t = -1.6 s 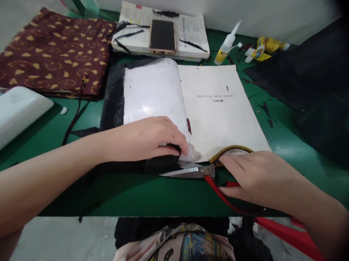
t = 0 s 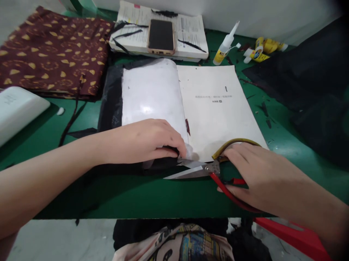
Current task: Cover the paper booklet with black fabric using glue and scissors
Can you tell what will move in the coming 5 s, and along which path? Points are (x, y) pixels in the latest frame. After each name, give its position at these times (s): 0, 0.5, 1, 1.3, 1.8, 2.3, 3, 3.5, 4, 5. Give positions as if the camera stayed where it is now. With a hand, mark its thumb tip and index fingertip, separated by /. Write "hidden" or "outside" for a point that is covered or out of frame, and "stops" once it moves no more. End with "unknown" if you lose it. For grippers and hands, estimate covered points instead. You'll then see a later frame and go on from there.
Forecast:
scissors with red and olive handles: (212, 169) (214, 174) (246, 147) (245, 144) (234, 146) (232, 143) (238, 134) (239, 132) (240, 123) (229, 118)
black cover fabric: (152, 165) (152, 166) (143, 170) (147, 167) (148, 163) (149, 161) (145, 165) (145, 165) (145, 165) (148, 164)
left hand: (180, 154)/(186, 162) (180, 153)/(195, 150) (175, 171)/(160, 158) (162, 161)/(157, 159) (165, 152)/(160, 152) (163, 149)/(155, 146) (133, 111)/(128, 110) (130, 130)/(132, 130) (108, 146)/(118, 141) (100, 161)/(104, 163)
right hand: (226, 180)/(225, 161) (231, 185)/(234, 175) (257, 151)/(260, 148) (251, 159)/(261, 149) (239, 160)/(248, 149) (238, 156)/(248, 149) (241, 146)/(242, 130) (240, 144)/(244, 128) (237, 140)/(248, 127) (169, 145)/(143, 147)

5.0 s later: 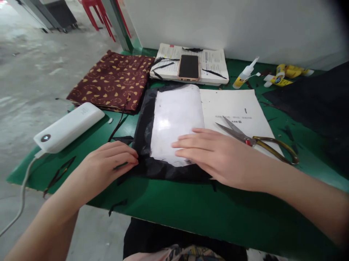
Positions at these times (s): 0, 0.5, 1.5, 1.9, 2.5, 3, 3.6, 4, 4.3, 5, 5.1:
white glue bottle with yellow label: (244, 75) (244, 75) (244, 75) (244, 75) (244, 75) (244, 75) (244, 75) (244, 75) (245, 74) (161, 117) (150, 136)
black cover fabric: (172, 173) (170, 173) (171, 170) (171, 177) (171, 189) (167, 185) (166, 169) stops
left hand: (136, 164)/(137, 166) (135, 165)/(136, 166) (127, 178)/(132, 180) unknown
right hand: (196, 159)/(174, 157) (161, 152)/(145, 152) unknown

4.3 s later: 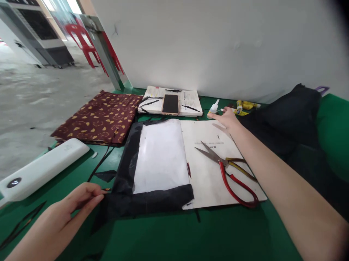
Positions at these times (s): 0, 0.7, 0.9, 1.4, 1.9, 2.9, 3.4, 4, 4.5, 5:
white glue bottle with yellow label: (213, 109) (146, 151) (135, 170) (121, 180) (123, 186) (124, 182) (144, 176) (180, 165) (173, 185) (177, 184)
left hand: (101, 197)/(98, 194) (101, 199)/(100, 199) (102, 200)/(101, 199) (95, 204)/(97, 204) (94, 206)/(97, 204) unknown
right hand: (210, 115)/(222, 107) (142, 159)/(149, 149) (124, 175)/(148, 166) (111, 182)/(133, 175) (117, 185)/(124, 182) (113, 191)/(126, 188) (132, 189)/(152, 183) (178, 170)/(163, 155) (165, 195)/(158, 184) (175, 191)/(162, 182)

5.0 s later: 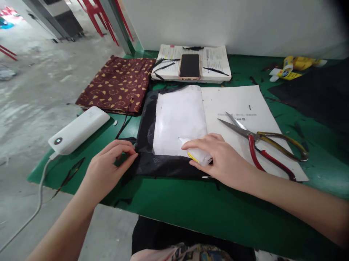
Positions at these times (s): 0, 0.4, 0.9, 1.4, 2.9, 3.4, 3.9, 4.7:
white glue bottle with yellow label: (197, 154) (195, 155) (196, 154) (196, 154) (256, 70) (248, 70) (246, 73) (246, 73)
black cover fabric: (170, 165) (170, 166) (171, 166) (171, 166) (172, 167) (172, 167) (172, 167) (181, 168)
left hand: (135, 154)/(133, 155) (136, 156)/(135, 157) (139, 168)/(149, 164) (118, 189)/(146, 173) (133, 179)/(148, 173) unknown
right hand: (195, 161)/(182, 151) (196, 160)/(183, 152) (197, 158)/(183, 150) (197, 158)/(183, 149) (243, 79)/(252, 68) (235, 78)/(251, 63) (277, 131)/(276, 119) (263, 154)/(269, 142)

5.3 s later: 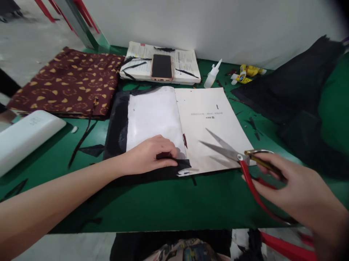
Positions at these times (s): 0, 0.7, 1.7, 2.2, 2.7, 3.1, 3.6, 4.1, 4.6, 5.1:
scissors with red and olive handles: (244, 158) (213, 187) (208, 180) (218, 180) (225, 181) (223, 183) (224, 184) (215, 184) (204, 180) (204, 179)
right hand: (251, 177)/(251, 161) (227, 202)/(224, 185) (215, 189)/(222, 172) (228, 191)/(232, 174) (240, 193)/(234, 177) (238, 196)/(232, 178) (239, 195)/(232, 178) (231, 196)/(225, 178) (215, 190)/(215, 173) (214, 189)/(216, 174)

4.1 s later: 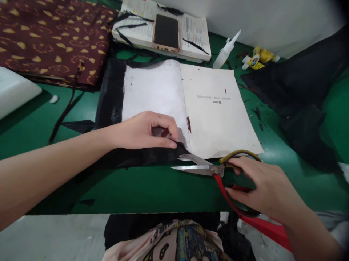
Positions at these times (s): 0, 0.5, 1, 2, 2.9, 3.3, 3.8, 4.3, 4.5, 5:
scissors with red and olive handles: (217, 170) (206, 166) (207, 165) (207, 167) (208, 169) (208, 168) (206, 168) (202, 167) stops
right hand: (231, 182)/(228, 165) (217, 176)/(218, 160) (216, 175)/(220, 160) (217, 177)/(222, 167) (219, 179)/(221, 171) (220, 179)/(220, 169) (212, 184)/(219, 170) (212, 179)/(221, 174) (211, 179)/(222, 177) (208, 182)/(217, 168)

